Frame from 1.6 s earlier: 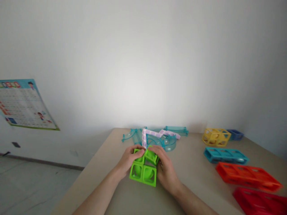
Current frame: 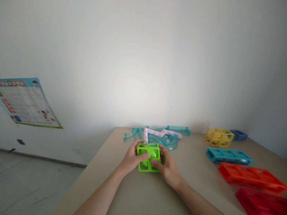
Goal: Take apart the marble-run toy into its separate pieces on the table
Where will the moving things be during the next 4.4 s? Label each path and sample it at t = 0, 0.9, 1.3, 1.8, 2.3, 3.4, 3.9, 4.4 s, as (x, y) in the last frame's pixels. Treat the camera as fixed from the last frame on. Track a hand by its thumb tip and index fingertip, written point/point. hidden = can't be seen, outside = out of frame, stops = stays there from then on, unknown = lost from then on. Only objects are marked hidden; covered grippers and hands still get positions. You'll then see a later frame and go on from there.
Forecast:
green magnetic tile block: (149, 158) (153, 151) (152, 151) (150, 150) (150, 154) (148, 156) (148, 155) (162, 157)
left hand: (149, 155)/(145, 143) (146, 147)/(145, 148) (146, 146)/(143, 149) (143, 144)/(142, 145) (149, 151)/(144, 146) (147, 150)/(147, 142) (148, 152)/(144, 140) (151, 160)/(150, 140)
right hand: (152, 159)/(155, 145) (160, 150)/(159, 144) (159, 149)/(159, 143) (155, 152)/(155, 146) (156, 151)/(156, 144) (149, 168)/(158, 140) (153, 170)/(158, 141) (166, 150)/(165, 140)

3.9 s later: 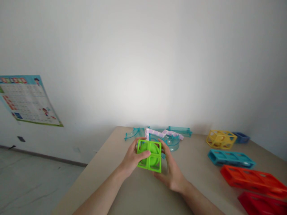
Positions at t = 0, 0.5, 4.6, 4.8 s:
green magnetic tile block: (149, 156) (164, 159) (203, 137) (203, 137)
left hand: (150, 152)/(146, 140) (153, 161)/(152, 140) (152, 159)/(154, 161) (152, 159)/(154, 161)
right hand: (154, 170)/(160, 141) (168, 151)/(167, 140) (212, 130)/(214, 124) (195, 136)/(194, 128)

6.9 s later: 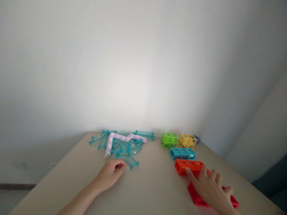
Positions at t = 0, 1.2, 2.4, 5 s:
purple and white snake puzzle: (126, 139) (126, 139) (121, 138) (140, 170)
left hand: (126, 166)/(128, 169) (118, 159)/(121, 157) (103, 145)/(103, 145) (122, 153)/(128, 165)
right hand: (188, 175)/(194, 167) (139, 168)/(139, 151) (143, 149)/(138, 144) (130, 165)/(133, 154)

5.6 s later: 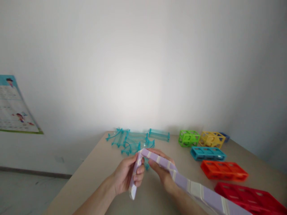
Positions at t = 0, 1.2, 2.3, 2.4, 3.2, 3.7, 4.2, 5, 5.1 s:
purple and white snake puzzle: (168, 167) (158, 155) (145, 176) (145, 176) (144, 177) (143, 175) (141, 175) (143, 179) (144, 179)
left hand: (139, 153)/(144, 163) (151, 165)/(149, 175) (146, 164)/(153, 181) (146, 165)/(153, 181) (146, 162)/(153, 177) (150, 161)/(151, 170) (149, 160)/(149, 171) (150, 163)/(153, 175) (151, 164)/(153, 176)
right hand: (150, 160)/(148, 152) (154, 149)/(156, 162) (152, 154)/(143, 160) (151, 155)/(144, 161) (150, 156)/(146, 160) (150, 153)/(147, 156) (150, 153)/(148, 156) (147, 154)/(152, 159) (148, 153)/(152, 159)

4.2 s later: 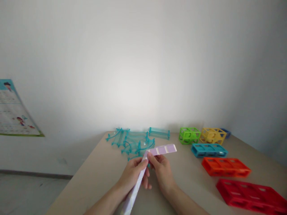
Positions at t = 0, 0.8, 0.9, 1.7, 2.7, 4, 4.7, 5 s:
purple and white snake puzzle: (141, 174) (144, 178) (144, 178) (144, 178) (139, 182) (129, 183) (130, 183) (133, 183)
left hand: (149, 159)/(149, 169) (150, 161)/(153, 174) (151, 163)/(153, 174) (152, 164)/(151, 172) (145, 156)/(148, 167) (139, 153)/(142, 171) (143, 159)/(143, 173) (143, 156)/(149, 168)
right hand: (149, 152)/(147, 154) (147, 153)/(151, 158) (148, 152)/(152, 157) (153, 148)/(153, 162) (146, 155)/(148, 169) (146, 161)/(145, 164) (150, 159)/(144, 155) (150, 158)/(144, 154)

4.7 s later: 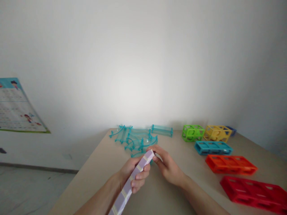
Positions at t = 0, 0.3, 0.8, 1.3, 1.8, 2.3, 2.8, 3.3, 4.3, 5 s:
purple and white snake puzzle: (134, 178) (137, 178) (138, 182) (136, 179) (142, 181) (144, 180) (145, 176) (150, 170) (152, 165) (155, 166)
left hand: (146, 155)/(147, 168) (146, 152)/(152, 164) (151, 156)/(152, 167) (148, 156)/(150, 168) (152, 160)/(154, 174) (153, 159)/(155, 173) (151, 160)/(159, 169) (151, 160)/(159, 169) (153, 163)/(159, 168) (155, 169)/(158, 177)
right hand: (154, 156)/(147, 151) (153, 154)/(147, 150) (150, 154)/(151, 164) (153, 158)/(149, 158) (150, 152)/(154, 156) (156, 149)/(160, 156) (164, 140)/(167, 150) (166, 139)/(164, 144) (151, 152)/(150, 157) (151, 149)/(148, 156)

